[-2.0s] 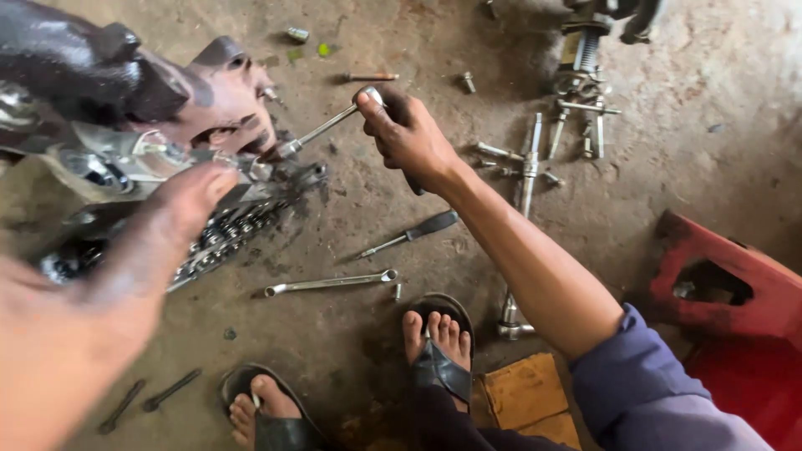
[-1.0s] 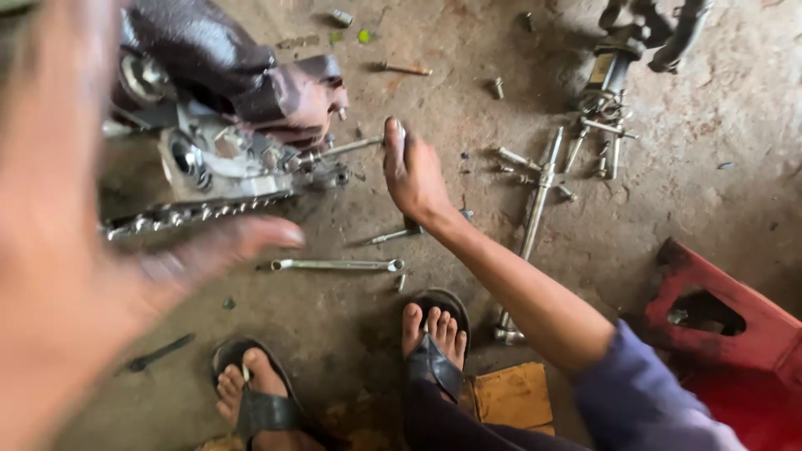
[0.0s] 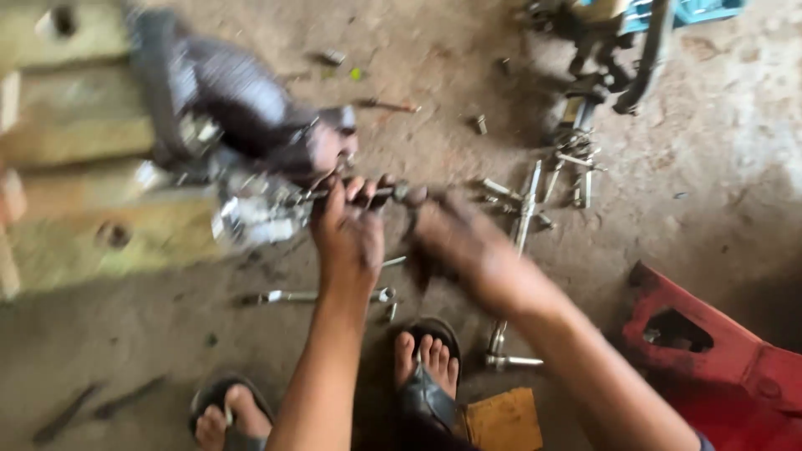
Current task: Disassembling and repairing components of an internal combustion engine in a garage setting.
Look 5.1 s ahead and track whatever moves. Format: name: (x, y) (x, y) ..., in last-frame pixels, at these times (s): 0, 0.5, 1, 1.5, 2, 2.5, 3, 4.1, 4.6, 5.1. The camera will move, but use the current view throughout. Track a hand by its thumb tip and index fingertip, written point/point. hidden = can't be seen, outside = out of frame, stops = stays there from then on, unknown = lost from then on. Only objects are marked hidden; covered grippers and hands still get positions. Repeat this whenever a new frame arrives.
ratchet wrench with black grip and socket extension: (411, 203) (384, 196) (389, 199) (390, 192) (398, 202) (391, 213) (389, 189) (374, 192) (386, 198) (387, 205)
left hand: (335, 185)/(340, 179) (326, 151)/(338, 166) (334, 158)/(339, 161) (332, 161)/(336, 166) (333, 158)/(339, 168) (333, 161)/(340, 167) (330, 152)/(339, 159) (325, 145)/(330, 160) (329, 147)/(330, 161) (327, 152)/(329, 163)
right hand: (414, 222)/(404, 188) (408, 235)/(393, 250) (387, 267)/(387, 233) (389, 231)/(388, 208) (392, 214)/(409, 236) (372, 256)/(377, 253) (383, 240)/(388, 224) (362, 236)/(362, 221) (384, 213)/(380, 207) (392, 195)/(388, 203)

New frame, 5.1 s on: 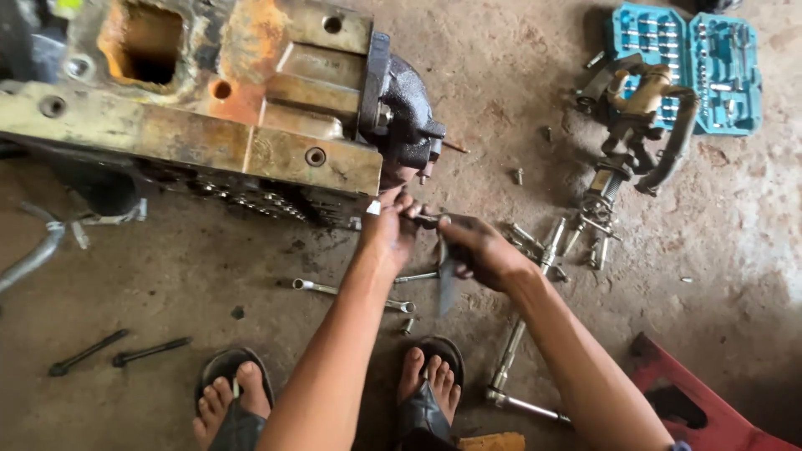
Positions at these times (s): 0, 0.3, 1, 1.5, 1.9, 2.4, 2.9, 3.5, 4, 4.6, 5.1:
ratchet wrench with black grip and socket extension: (442, 236) (445, 220) (452, 221) (446, 217) (449, 218) (447, 220) (443, 221) (453, 228) (459, 244) (474, 254) (477, 253)
left hand: (400, 181)/(400, 190) (401, 194)/(394, 188) (395, 197)/(392, 189) (392, 199)/(392, 189) (392, 197)/(392, 188) (390, 197)/(393, 189) (388, 198)/(381, 192) (375, 206)/(366, 200) (364, 211)/(367, 194) (356, 210)/(359, 197) (357, 213)/(360, 199)
right hand: (452, 227)/(444, 234) (443, 225)/(438, 206) (447, 217)/(430, 222) (442, 225)/(432, 223) (449, 214)/(433, 221) (444, 217)/(433, 219) (444, 218)/(437, 218) (460, 212)/(450, 224) (471, 233)/(457, 237) (490, 235)/(474, 241) (492, 235)/(476, 242)

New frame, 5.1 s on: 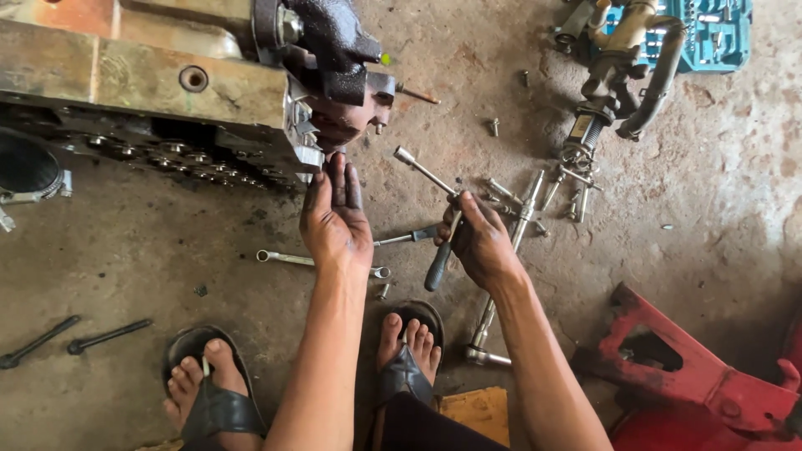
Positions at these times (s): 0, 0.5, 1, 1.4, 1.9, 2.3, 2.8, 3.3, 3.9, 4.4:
ratchet wrench with black grip and socket extension: (452, 215) (451, 214) (452, 206) (459, 205) (460, 209) (461, 208) (408, 207) (400, 193) (397, 198) (402, 202)
left hand: (318, 177)/(321, 161) (313, 176)/(320, 164) (320, 163)/(325, 153) (324, 168)/(331, 157) (317, 159)/(326, 149) (320, 162)/(330, 154) (365, 194)/(369, 192) (354, 176)/(360, 175) (373, 175)/(383, 173) (371, 190)/(384, 178)
right hand: (468, 195)/(452, 204) (470, 193)/(452, 200) (471, 185)/(453, 194) (480, 186)/(461, 194) (479, 188)/(462, 199) (481, 188)/(463, 198) (413, 184)/(406, 191) (401, 184)/(397, 186) (395, 201)/(403, 185) (393, 204)/(395, 208)

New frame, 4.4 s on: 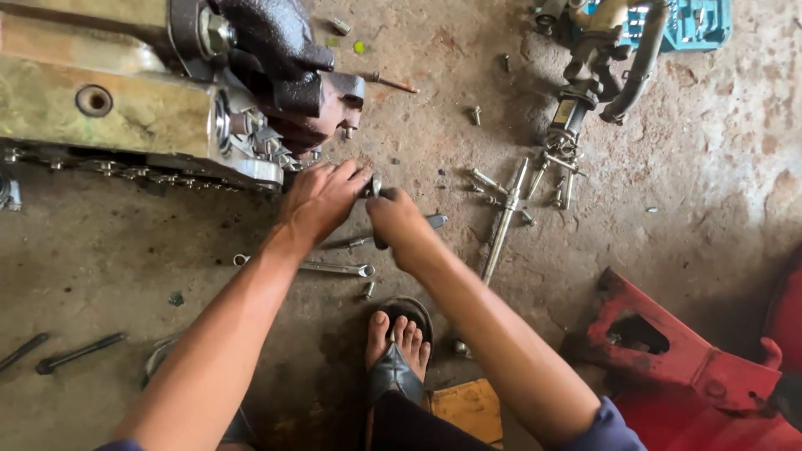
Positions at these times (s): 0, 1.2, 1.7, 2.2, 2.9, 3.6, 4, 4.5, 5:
ratchet wrench with black grip and socket extension: (376, 197) (362, 183) (358, 202) (368, 178) (359, 181) (361, 194) (363, 162) (364, 166) (370, 156)
engine cylinder head with manifold: (100, 69) (100, 69) (100, 69) (100, 69) (100, 69) (100, 69) (100, 69) (100, 69) (48, 29)
left hand: (343, 185)/(357, 172) (342, 194)/(351, 182) (336, 192)/(350, 173) (336, 192)/(354, 172) (333, 190)/(348, 172) (333, 185)/(351, 169) (332, 195)/(346, 171) (331, 193)/(346, 176) (319, 199)/(341, 177)
right hand: (366, 200)/(370, 203) (372, 153)/(362, 170) (346, 244)/(350, 216) (372, 160)/(367, 166) (362, 172)/(363, 172) (363, 247)/(355, 230) (357, 154)/(365, 149) (368, 134)/(366, 135) (384, 134)/(383, 130)

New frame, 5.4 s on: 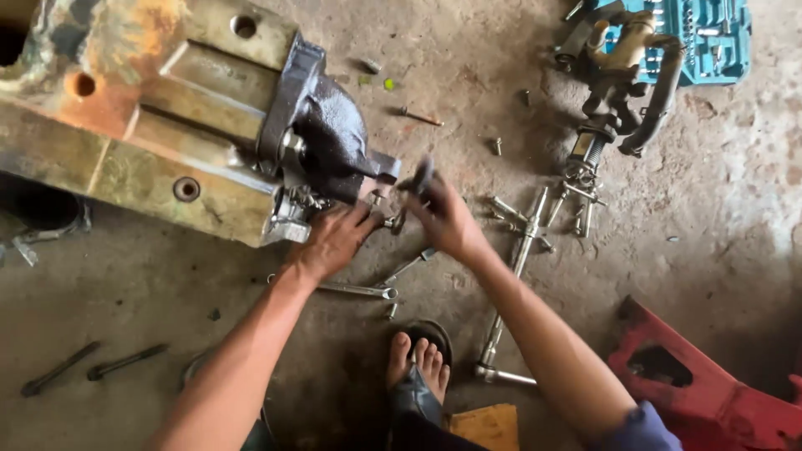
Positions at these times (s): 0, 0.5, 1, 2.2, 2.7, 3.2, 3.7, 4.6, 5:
ratchet wrench with black grip and socket extension: (402, 210) (400, 229) (400, 231) (390, 243) (390, 246) (399, 224) (394, 246) (394, 241) (400, 230)
engine cylinder head with manifold: (150, 110) (159, 128) (162, 121) (168, 122) (171, 121) (171, 131) stops
left hand: (353, 239)/(375, 223) (365, 237)/(362, 236) (354, 228)/(362, 225) (351, 222)/(362, 222) (347, 222)/(359, 223) stops
right hand: (399, 216)/(396, 207) (409, 206)/(407, 198) (413, 201)/(407, 197) (394, 256)/(390, 253) (398, 263)/(391, 238) (398, 233)/(395, 229) (388, 257)/(383, 245) (391, 256)/(385, 250) (396, 233)/(386, 230)

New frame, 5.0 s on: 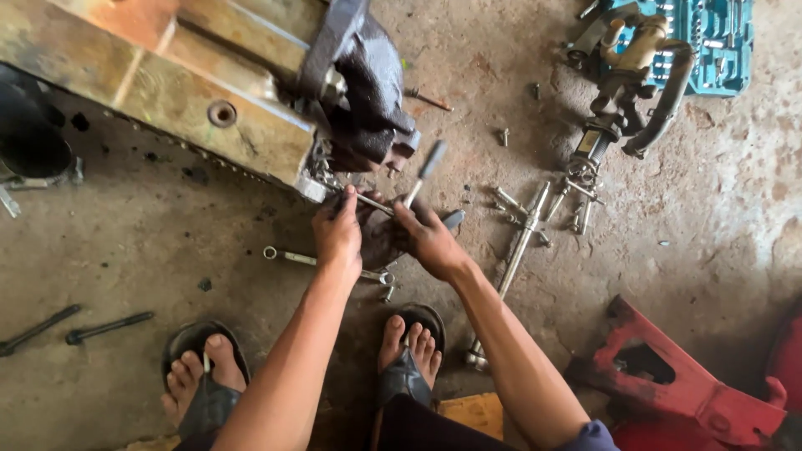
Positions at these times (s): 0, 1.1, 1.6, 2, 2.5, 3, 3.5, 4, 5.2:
ratchet wrench with black grip and socket extension: (403, 205) (400, 207) (396, 216) (392, 219) (393, 211) (440, 233) (472, 252) (478, 252) (425, 205)
left hand: (349, 187)/(360, 192) (343, 189)/(353, 191) (343, 191)/(356, 191) (340, 189)/(353, 192) (342, 189)/(352, 191) (349, 200)/(344, 202) (363, 200)/(343, 178) (395, 199)/(394, 192) (335, 193)/(352, 179)
right hand: (399, 207)/(390, 204) (390, 207)/(380, 213) (388, 216)/(376, 212) (388, 221)/(378, 215) (387, 213)/(376, 203) (435, 233)/(426, 220) (464, 254)/(457, 241) (473, 254)/(467, 241) (400, 218)/(406, 208)

